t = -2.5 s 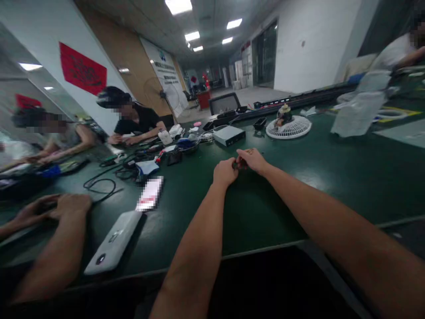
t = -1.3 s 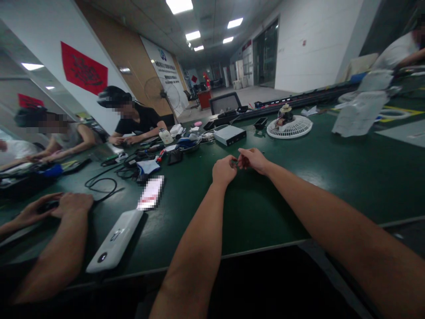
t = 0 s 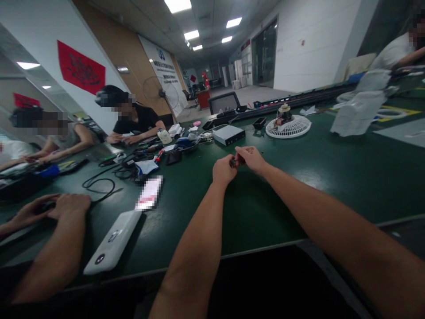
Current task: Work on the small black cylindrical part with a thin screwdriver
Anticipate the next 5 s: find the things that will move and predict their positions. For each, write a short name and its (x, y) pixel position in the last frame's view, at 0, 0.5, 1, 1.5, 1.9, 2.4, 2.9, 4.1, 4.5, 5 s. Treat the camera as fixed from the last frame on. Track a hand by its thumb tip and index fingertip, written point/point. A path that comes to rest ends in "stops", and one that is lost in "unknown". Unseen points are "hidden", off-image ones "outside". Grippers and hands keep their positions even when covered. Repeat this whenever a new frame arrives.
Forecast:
thin red-handled screwdriver: (241, 158) (243, 158) (242, 159) (243, 159) (241, 159) (242, 155) (254, 146) (247, 152) (247, 155) (241, 158)
left hand: (234, 166)/(236, 162) (234, 167)/(237, 164) (234, 167)/(236, 163) (235, 167)/(238, 164) (234, 168)/(237, 165) (236, 168)/(237, 164) (234, 167)/(234, 157) (233, 163)/(231, 154) (231, 163)/(228, 155) (228, 165)/(224, 157)
right hand: (235, 147)/(237, 160) (234, 148)/(238, 160) (233, 148)/(237, 162) (234, 148)/(238, 162) (234, 149)/(237, 162) (232, 152)/(239, 165) (248, 140)/(250, 152) (241, 151)/(242, 156) (238, 155)/(240, 161) (238, 177)/(240, 165)

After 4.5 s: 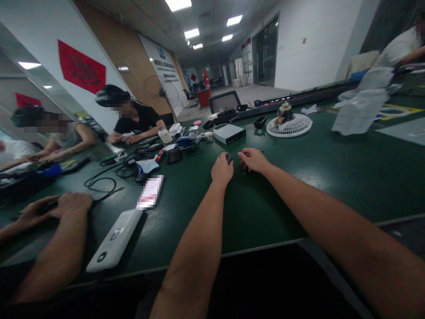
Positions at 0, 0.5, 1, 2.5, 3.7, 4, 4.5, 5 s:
left hand: (232, 162)/(228, 154) (228, 165)/(224, 156) (228, 165)/(224, 157) (235, 165)/(239, 157) (236, 165)/(238, 158) (233, 164)/(233, 157) stops
right hand: (238, 154)/(241, 160) (238, 176)/(240, 165) (245, 146)/(247, 151) (238, 162)/(245, 153) (241, 160)/(245, 154) (238, 147)/(241, 153) (243, 140)/(242, 154) (244, 143)/(242, 155)

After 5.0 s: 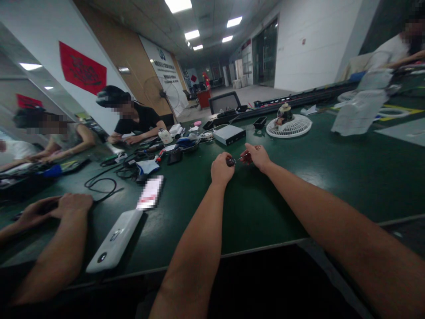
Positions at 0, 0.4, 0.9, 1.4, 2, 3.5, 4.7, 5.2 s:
right hand: (244, 143)/(242, 155) (244, 143)/(243, 154) (242, 144)/(241, 157) (241, 143)/(240, 156) (242, 143)/(242, 157) (239, 146)/(239, 158) (246, 162)/(245, 158) (236, 162)/(242, 153)

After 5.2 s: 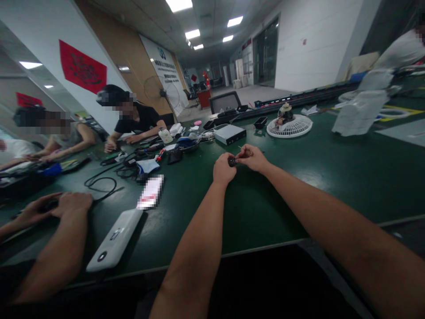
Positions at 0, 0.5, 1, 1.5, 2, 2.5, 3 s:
right hand: (236, 161)/(243, 153) (236, 164)/(242, 156) (239, 146)/(238, 155) (243, 140)/(240, 156) stops

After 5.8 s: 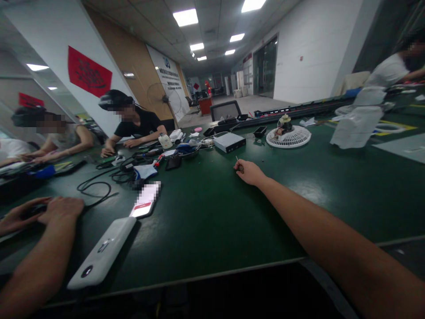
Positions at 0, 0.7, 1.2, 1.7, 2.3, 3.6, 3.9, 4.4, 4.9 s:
right hand: (238, 172)/(236, 170) (239, 172)/(236, 169) (240, 172)/(236, 169) (241, 169)/(238, 166) (232, 170)/(237, 164) (231, 176)/(237, 168) (231, 175)/(237, 170) (233, 158)/(231, 168) (231, 163)/(232, 169)

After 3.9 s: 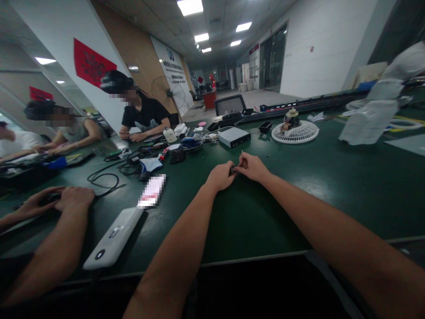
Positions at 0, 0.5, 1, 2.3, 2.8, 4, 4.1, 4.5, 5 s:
left hand: (235, 173)/(234, 170) (229, 170)/(226, 167) (230, 170)/(227, 171) (230, 171)/(228, 172) (231, 171)/(228, 171) (235, 172)/(233, 170) (235, 172)/(234, 170) (235, 172)/(234, 170) (229, 169)/(226, 168)
right hand: (235, 169)/(241, 164) (237, 153)/(235, 162) (235, 157)/(236, 164) (238, 157)/(237, 164) (240, 151)/(240, 161) (234, 169)/(236, 164) (234, 169)/(237, 165) (233, 167)/(234, 165) (243, 147)/(240, 162)

